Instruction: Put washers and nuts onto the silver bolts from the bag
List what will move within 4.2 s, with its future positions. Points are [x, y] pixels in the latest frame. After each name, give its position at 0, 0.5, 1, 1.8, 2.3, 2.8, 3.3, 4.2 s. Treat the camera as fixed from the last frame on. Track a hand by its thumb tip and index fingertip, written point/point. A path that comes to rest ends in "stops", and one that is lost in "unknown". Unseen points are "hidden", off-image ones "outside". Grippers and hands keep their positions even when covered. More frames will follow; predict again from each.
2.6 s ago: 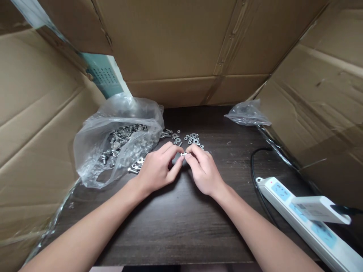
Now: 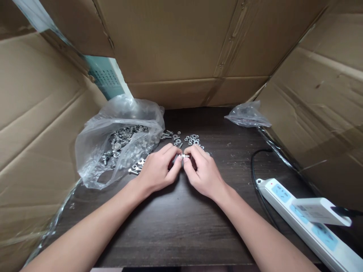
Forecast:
right hand: [186, 159]/[185, 160] [187, 155]/[188, 165] [186, 159]/[186, 159] [187, 154]/[189, 162] [187, 151]/[193, 166] [187, 154]/[191, 165] [187, 155]/[188, 163] [186, 157]/[186, 162]

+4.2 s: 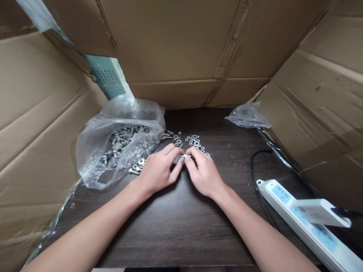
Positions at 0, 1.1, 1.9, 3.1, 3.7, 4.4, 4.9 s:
right hand: [187, 157]/[187, 162] [186, 156]/[187, 164] [186, 154]/[191, 166] [186, 155]/[192, 167] [187, 155]/[192, 166] stops

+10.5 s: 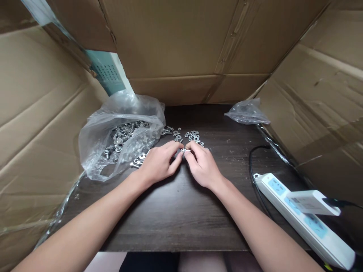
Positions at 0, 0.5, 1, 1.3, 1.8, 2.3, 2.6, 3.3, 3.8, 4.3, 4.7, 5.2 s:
right hand: [186, 151]/[187, 155] [186, 149]/[189, 159] [186, 149]/[190, 159] [187, 149]/[187, 157] [187, 147]/[191, 159] [188, 148]/[191, 159] [188, 148]/[189, 156] [188, 148]/[188, 156] [186, 148]/[193, 161] [187, 149]/[190, 159] [188, 147]/[190, 157] [187, 146]/[193, 159]

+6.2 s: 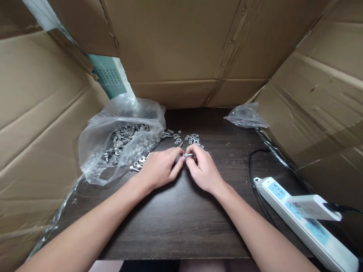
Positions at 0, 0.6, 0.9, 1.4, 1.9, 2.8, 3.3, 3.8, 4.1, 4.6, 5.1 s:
right hand: [188, 157]/[187, 159] [188, 151]/[192, 164] [190, 157]/[189, 154] [188, 157]/[186, 156] [188, 151]/[189, 161] [189, 151]/[190, 161] [188, 149]/[191, 163] stops

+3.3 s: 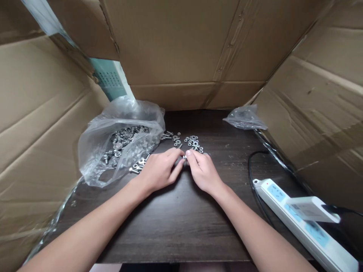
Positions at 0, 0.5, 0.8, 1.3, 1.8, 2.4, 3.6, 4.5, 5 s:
silver bolt with washer and nut: [185, 157] [185, 158] [186, 157] [185, 157] [185, 157] [185, 157] [185, 155] [181, 161] [173, 152]
left hand: [182, 161]/[183, 157] [182, 162]/[183, 157] [183, 161]/[183, 157] [183, 162]/[183, 157] [182, 162]/[183, 157] [183, 161]/[183, 157] [181, 160]/[182, 155] [182, 166]/[179, 163] [173, 153]/[164, 160]

